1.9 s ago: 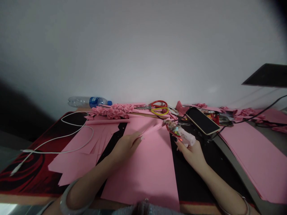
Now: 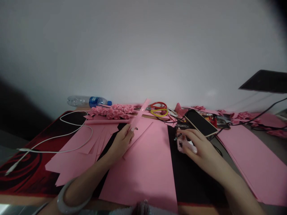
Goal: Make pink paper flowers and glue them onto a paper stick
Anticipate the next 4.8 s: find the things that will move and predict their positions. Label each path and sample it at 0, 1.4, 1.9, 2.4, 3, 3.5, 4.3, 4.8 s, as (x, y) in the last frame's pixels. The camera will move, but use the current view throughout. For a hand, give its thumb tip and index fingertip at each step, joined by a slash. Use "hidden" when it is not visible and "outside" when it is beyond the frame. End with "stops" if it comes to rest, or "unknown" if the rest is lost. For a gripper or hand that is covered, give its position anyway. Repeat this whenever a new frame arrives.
pink hot glue gun: (183, 142) (190, 144) stops
folded pink paper strip: (137, 119) (130, 118) (139, 120) (147, 127) (148, 128) stops
folded pink paper strip: (138, 138) (157, 135) (164, 132) (163, 137) (164, 139) (163, 139) stops
left hand: (134, 129)/(135, 133) (132, 126)/(131, 127) (139, 130)/(139, 129) (142, 136)/(145, 134) (145, 136)/(148, 124) (144, 136)/(147, 124) (144, 136)/(147, 125) (145, 138)/(147, 126)
right hand: (184, 143)/(177, 131) (158, 135)/(153, 133) (163, 131)/(163, 134) (161, 133)/(158, 130) (162, 135)/(159, 128) (162, 135)/(159, 128) (161, 136)/(158, 129) (159, 136)/(158, 126)

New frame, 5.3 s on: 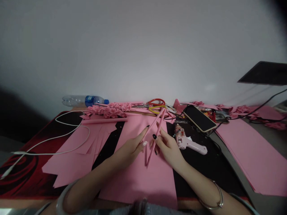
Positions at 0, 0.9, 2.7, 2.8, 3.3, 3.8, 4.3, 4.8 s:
folded pink paper strip: (149, 130) (152, 134) (153, 137) (152, 137) (150, 137) (150, 138) stops
folded pink paper strip: (156, 137) (154, 136) (153, 139) (153, 138) (151, 139) (151, 140) stops
right hand: (153, 136)/(150, 132) (153, 136)/(151, 137) (175, 132)/(176, 132) (174, 133)/(176, 134) (167, 137)/(165, 134) (167, 138)/(166, 141) (164, 139)/(163, 141) (162, 140)/(162, 143)

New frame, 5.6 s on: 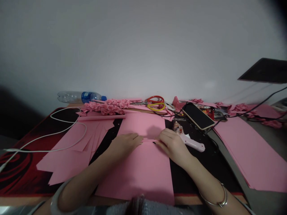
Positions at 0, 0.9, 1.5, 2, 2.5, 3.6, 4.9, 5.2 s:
folded pink paper strip: (148, 140) (149, 142) (149, 131) (140, 127) (127, 141) (145, 142) (145, 137) (137, 130)
folded pink paper strip: (149, 141) (149, 143) (149, 132) (140, 128) (128, 141) (146, 144) (146, 140) (138, 132)
left hand: (139, 142)/(140, 142) (140, 142)/(141, 144) (137, 132)/(136, 121) (136, 125)/(130, 112) (135, 125)/(136, 123) (148, 141)/(148, 146) (145, 140)/(139, 145) (140, 133)/(135, 137)
right hand: (156, 140)/(158, 144) (155, 141)/(157, 146) (160, 134)/(164, 139) (157, 138)/(155, 140) (155, 139)/(157, 150) (156, 133)/(153, 131) (156, 136)/(156, 134) (178, 128)/(177, 124)

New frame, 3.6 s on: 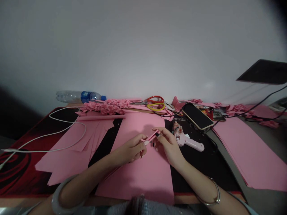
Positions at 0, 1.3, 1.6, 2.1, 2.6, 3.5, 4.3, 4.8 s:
pink hot glue gun: (183, 138) (183, 138) (183, 138) (181, 135) (175, 131) (163, 134) (168, 132) (167, 131)
folded pink paper strip: (145, 142) (145, 137) (137, 130) (134, 126) stops
folded pink paper strip: (146, 144) (146, 139) (138, 132) (135, 128) stops
left hand: (148, 141)/(148, 145) (145, 140)/(139, 144) (140, 133)/(135, 137) (134, 130)/(130, 130) (132, 131)/(130, 134) (134, 133)/(131, 135) (132, 133)/(130, 134) (132, 132)/(129, 133)
right hand: (155, 133)/(153, 131) (156, 136)/(155, 133) (177, 128)/(177, 124) (187, 142)/(182, 133) (170, 139)/(167, 133) (162, 141)/(162, 141) (165, 137)/(163, 135) (165, 137)/(163, 135)

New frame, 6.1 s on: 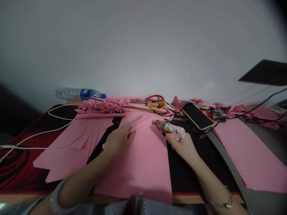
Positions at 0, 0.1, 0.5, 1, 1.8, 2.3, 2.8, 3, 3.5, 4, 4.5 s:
pink hot glue gun: (170, 130) (170, 130) (169, 131) (161, 135) (167, 132) (167, 131) (165, 133) (170, 131) (172, 130) (175, 130) (165, 139)
folded pink paper strip: (133, 127) (133, 127) (133, 126) (133, 126) (132, 125) (132, 124) (133, 124) (133, 124) (133, 125) (135, 132) (137, 140)
folded pink paper strip: (134, 128) (134, 128) (134, 128) (134, 127) (133, 126) (133, 126) (134, 125) (133, 125) (134, 127) (135, 135) (137, 142)
left hand: (131, 131)/(129, 132) (130, 132)/(129, 133) (129, 132)/(129, 133) (129, 131)/(129, 131) (128, 130)/(128, 130) (129, 130)/(129, 131) (128, 130)/(129, 130) (128, 130)/(128, 129) (128, 130)/(128, 129) (127, 136)/(125, 135) (135, 139)/(131, 139)
right hand: (167, 135)/(164, 134) (167, 135)/(165, 134) (166, 136)/(166, 138) (160, 141)/(161, 141) (164, 138)/(166, 141) (164, 137)/(166, 140) (163, 139)/(164, 140) (166, 137)/(167, 139) (167, 135)/(168, 137) (172, 137)/(174, 138) (162, 146)/(164, 145)

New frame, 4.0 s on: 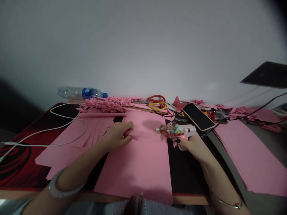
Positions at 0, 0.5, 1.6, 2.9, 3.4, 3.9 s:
pink hot glue gun: (177, 131) (166, 140) (170, 142) (176, 146) (173, 144) (170, 142)
folded pink paper strip: (136, 132) (138, 139) (139, 142) (138, 140) (140, 141) (140, 142)
folded pink paper strip: (136, 134) (138, 142) (139, 144) (138, 142) (140, 144) (140, 145)
left hand: (128, 135)/(126, 134) (136, 139)/(133, 139) (136, 140)/(134, 139) (134, 138)/(131, 139) (137, 140)/(134, 140) (137, 140)/(134, 140)
right hand: (173, 138)/(175, 139) (163, 146)/(165, 146) (171, 157)/(169, 150) (174, 156)/(167, 150) unknown

